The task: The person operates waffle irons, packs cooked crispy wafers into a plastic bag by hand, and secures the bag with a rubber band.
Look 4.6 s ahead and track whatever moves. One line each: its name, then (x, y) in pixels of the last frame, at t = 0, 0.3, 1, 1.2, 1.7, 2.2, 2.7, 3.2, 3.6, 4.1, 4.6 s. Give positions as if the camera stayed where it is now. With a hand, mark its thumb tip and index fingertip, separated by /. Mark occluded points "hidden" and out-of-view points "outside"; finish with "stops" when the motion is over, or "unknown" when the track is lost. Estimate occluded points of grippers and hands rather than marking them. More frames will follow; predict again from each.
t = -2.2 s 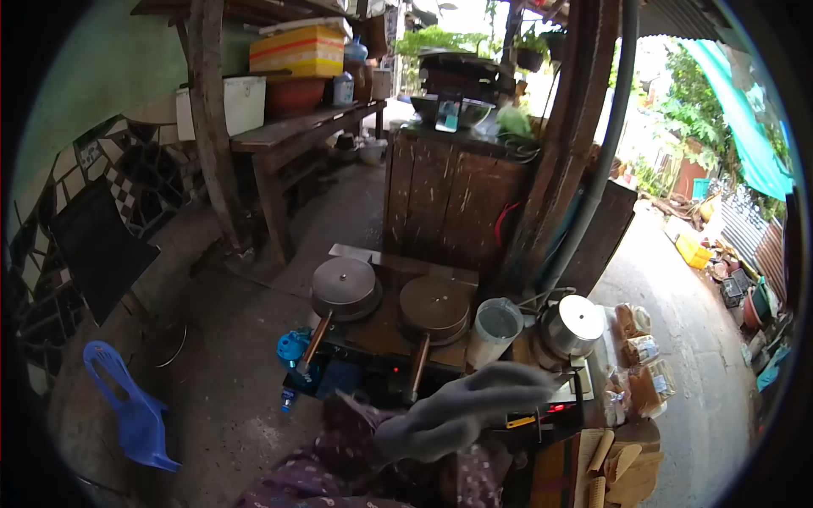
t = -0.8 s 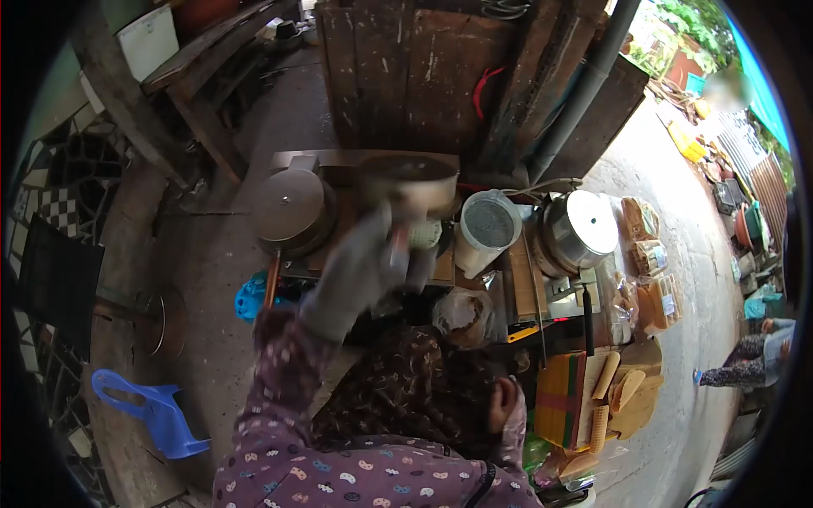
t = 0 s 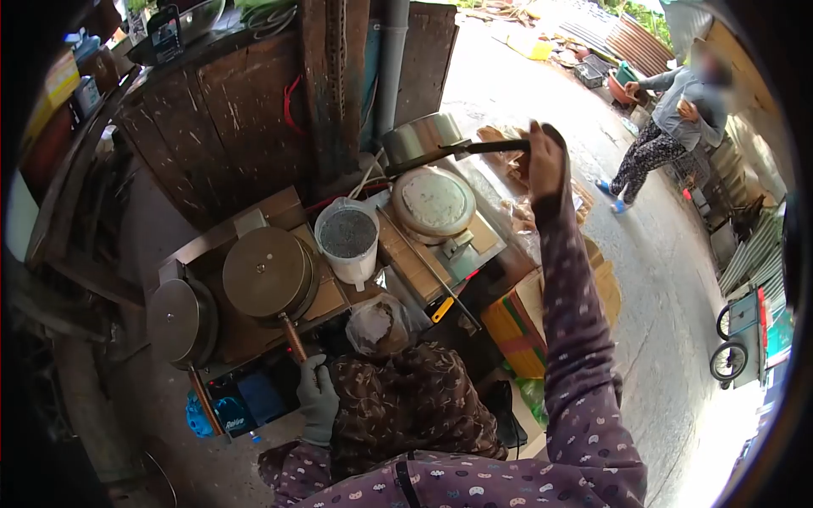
shiny waffle iron lid with black handle: (423, 140) (428, 161) (440, 182) stops
grey waffle iron lid with wooden handle: (177, 320) (177, 320) (177, 321) (148, 322) (160, 318) (178, 318) stops
clear plastic bag of wafers: hidden hidden hidden hidden (574, 376) (574, 376) (574, 376) (574, 376) (574, 376) (572, 376) (634, 387)
left hand: (322, 368)/(322, 361) (323, 369)/(321, 361) (228, 432)/(210, 423) (144, 422)/(145, 414) (176, 420)/(168, 404) (218, 401)/(197, 385) unknown
right hand: (536, 127)/(518, 141) (529, 215)/(526, 215) (483, 357)/(499, 334) (439, 402)/(449, 375) (447, 384)/(456, 361) (446, 380)/(455, 356) (436, 388)/(443, 365) (461, 398)/(470, 376) (627, 372)/(632, 373) (589, 372)/(593, 375) (664, 362)/(665, 367)

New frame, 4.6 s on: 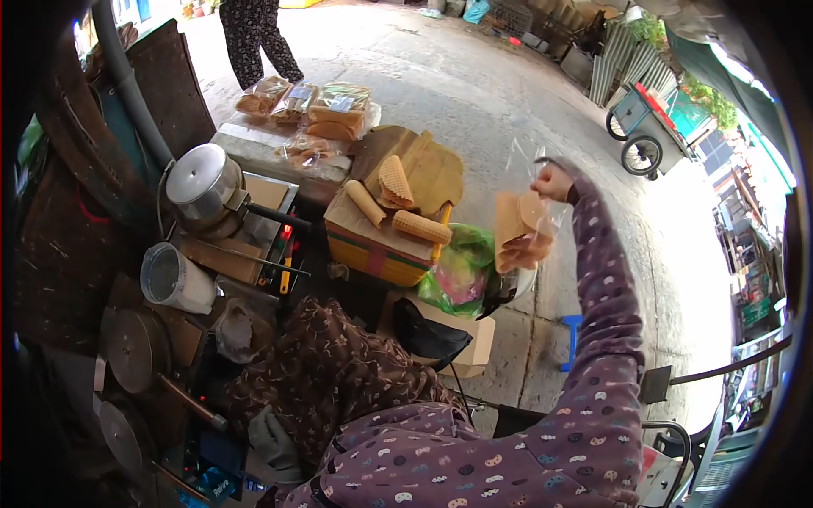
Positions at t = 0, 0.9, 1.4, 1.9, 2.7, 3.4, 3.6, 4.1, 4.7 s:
clear plastic bag of wafers: (523, 229) (310, 355) (331, 349) (329, 343) (316, 361) (323, 360) (321, 359) (317, 354) (327, 346)
folded golden wafer: (422, 227) (422, 227) (422, 227) (412, 188) (296, 361) (316, 369) (319, 364) (307, 376) (315, 365)
left hand: (269, 418)/(268, 410) (234, 354)/(241, 340) (251, 391)/(260, 338) (249, 384)/(259, 327) (244, 391)/(243, 324) (249, 394)/(243, 329) (253, 392)/(251, 329) (248, 395)/(244, 331) (255, 392)/(253, 323)
right hand: (531, 186)/(538, 190) (309, 333)/(281, 325) (414, 221)/(417, 207) (409, 202)/(406, 181) (310, 359)/(266, 330) (288, 353)/(265, 334) (304, 321)/(271, 305) (317, 316)/(297, 299) (400, 166)/(418, 154)

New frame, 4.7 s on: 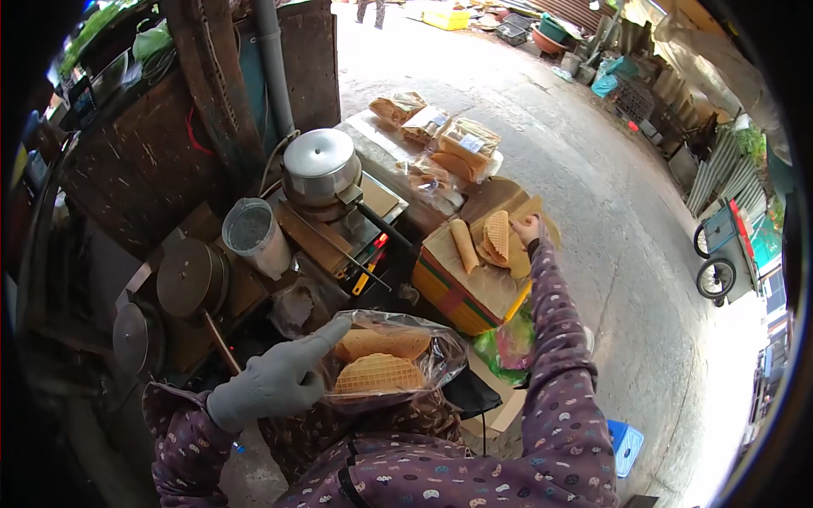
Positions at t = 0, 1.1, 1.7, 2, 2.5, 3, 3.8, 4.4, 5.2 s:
clear plastic bag of wafers: (389, 361) (398, 344) (371, 380) (369, 391) (365, 405) (377, 381) (382, 383) (390, 376) (410, 366)
folded golden wafer: (495, 237) (493, 247) (383, 358) (378, 358) (371, 359) (382, 364) (388, 371) (391, 364) (405, 355)
folded golden wafer: (464, 245) (464, 245) (464, 245) (464, 245) (464, 245) (464, 245) (464, 245) (464, 245) (492, 228)
left hand: (314, 376)/(343, 318) (328, 366)/(355, 307) (323, 373)/(346, 304) (323, 397)/(343, 317) (329, 408)/(354, 338) (322, 408)/(348, 336) (310, 388)/(351, 342) (324, 397)/(358, 340) (339, 391)/(369, 340)
right hand: (506, 223)/(525, 217) (504, 231)/(507, 227) (401, 381)/(373, 329) (400, 357)/(378, 335) (397, 352)/(385, 334) (439, 326)/(436, 281) (469, 354)/(457, 344) (482, 236)/(492, 232) (503, 238)/(493, 233)

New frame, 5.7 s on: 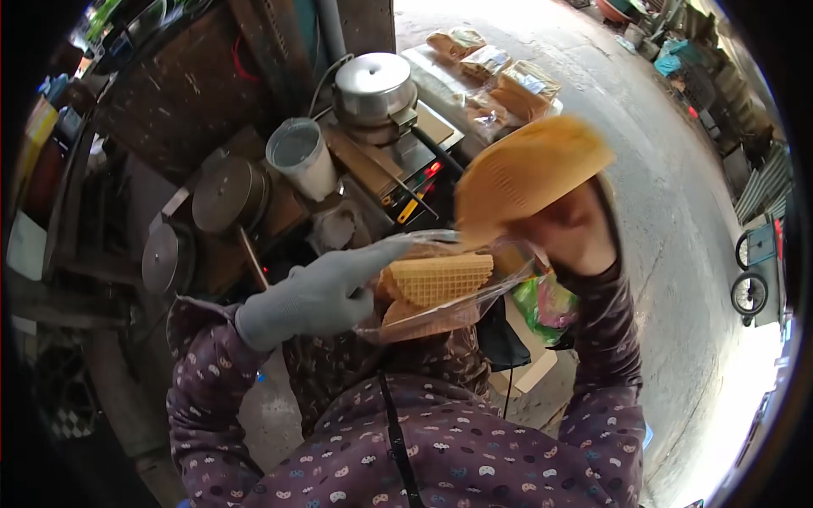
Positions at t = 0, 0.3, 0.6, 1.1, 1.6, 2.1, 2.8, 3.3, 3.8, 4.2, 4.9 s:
clear plastic bag of wafers: (434, 290) (405, 300) (400, 300) (385, 316) (386, 323) (390, 327) (413, 300) (409, 305) (399, 304) (411, 298) (396, 310)
folded golden wafer: (527, 174) (404, 291) (392, 290) hidden hidden hidden hidden hidden hidden hidden hidden
left hand: (366, 293)/(407, 237) (351, 289)/(391, 227) (344, 289)/(381, 228) (345, 296)/(378, 224) (347, 303)/(381, 228) (348, 304)/(383, 231) (341, 314)/(377, 239) (343, 312)/(378, 238) (318, 286)/(334, 230) (353, 276)/(368, 287) (332, 283)/(338, 279)
right hand: (516, 222)/(502, 159) (453, 294)/(426, 254) (429, 290)/(406, 247) (419, 302)/(418, 283) (400, 321)/(390, 296) (401, 320)/(374, 278) (517, 258)/(507, 224) (489, 261)/(485, 222) (485, 270)/(474, 232) (494, 268)/(482, 236) (504, 260)/(481, 224)

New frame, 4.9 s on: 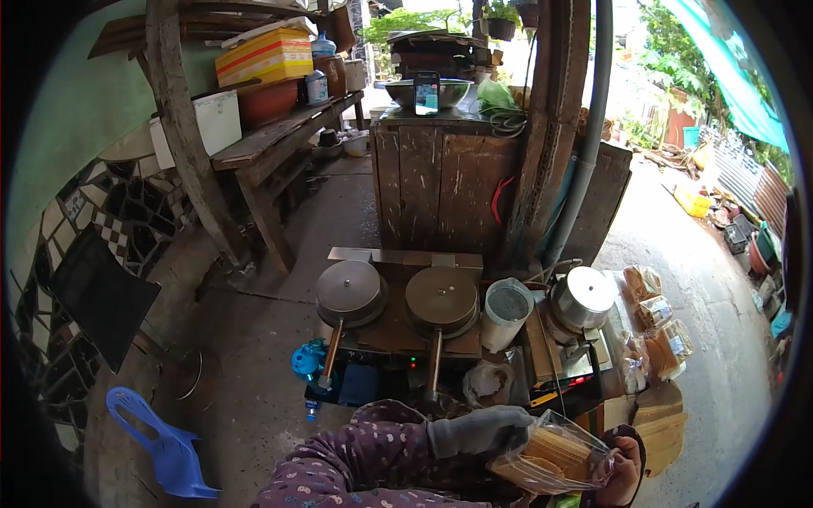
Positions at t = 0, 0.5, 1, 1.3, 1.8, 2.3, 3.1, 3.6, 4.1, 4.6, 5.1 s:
clear plastic bag of wafers: (550, 458) (563, 432) (612, 345) (602, 341) (610, 335) (613, 343) (546, 456) (552, 462) (549, 438) (545, 438) (544, 471)
left hand: (529, 424)/(531, 424) (551, 383)/(553, 387) (603, 273)/(613, 283) (671, 226)/(663, 240) (697, 204)/(691, 224) (685, 225)/(678, 241) (516, 425)/(530, 423) (510, 432)/(522, 432) (496, 420)/(508, 413) (511, 429)/(520, 425) (596, 425)/(613, 424)
right hand: (621, 456)/(619, 433) (658, 412)/(670, 382) (711, 298)/(710, 269) (716, 257)/(715, 234) (725, 231)/(722, 211) (727, 239)/(724, 219) (639, 451)/(636, 437) (639, 455)/(638, 441) (658, 411)/(661, 390) (637, 406)/(637, 387) (633, 411)/(634, 398)

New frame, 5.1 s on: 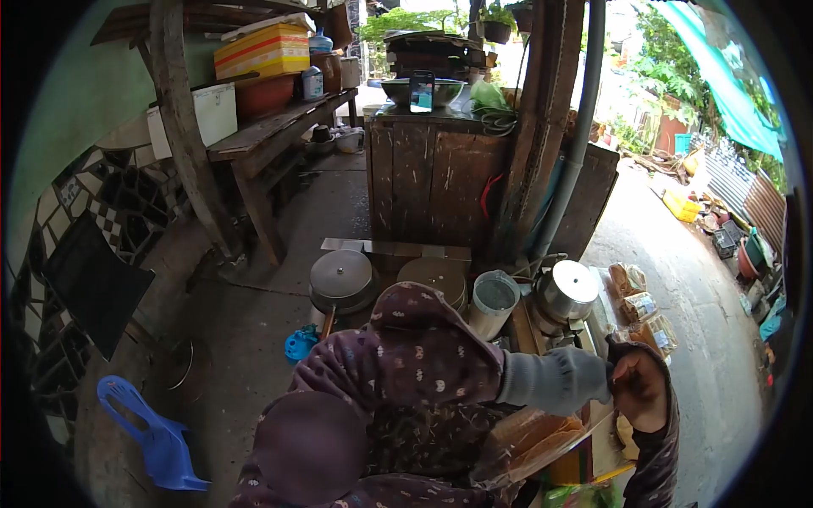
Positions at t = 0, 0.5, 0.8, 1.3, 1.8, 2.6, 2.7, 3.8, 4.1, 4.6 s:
clear plastic bag of wafers: (533, 444) (548, 391) (554, 360) (544, 362) (521, 376) (521, 437) (524, 440) (533, 441) (530, 442) (526, 439)
left hand: (582, 400)/(598, 400) (605, 350)/(608, 343) (605, 298)/(615, 291) (588, 292)/(599, 278) (561, 323)/(572, 320) (486, 403)/(496, 402) (493, 413)/(503, 410) (492, 431)/(508, 422) (491, 424)/(503, 415) (495, 410)/(505, 406)
right hand: (617, 386)/(617, 372) (627, 417)/(637, 380) (605, 409)/(615, 382) (610, 375)/(622, 355) (597, 396)/(601, 392) (592, 452)/(591, 446) (593, 449)/(601, 450) (597, 424)/(601, 418) (594, 434)/(594, 430) (602, 443)/(604, 439)

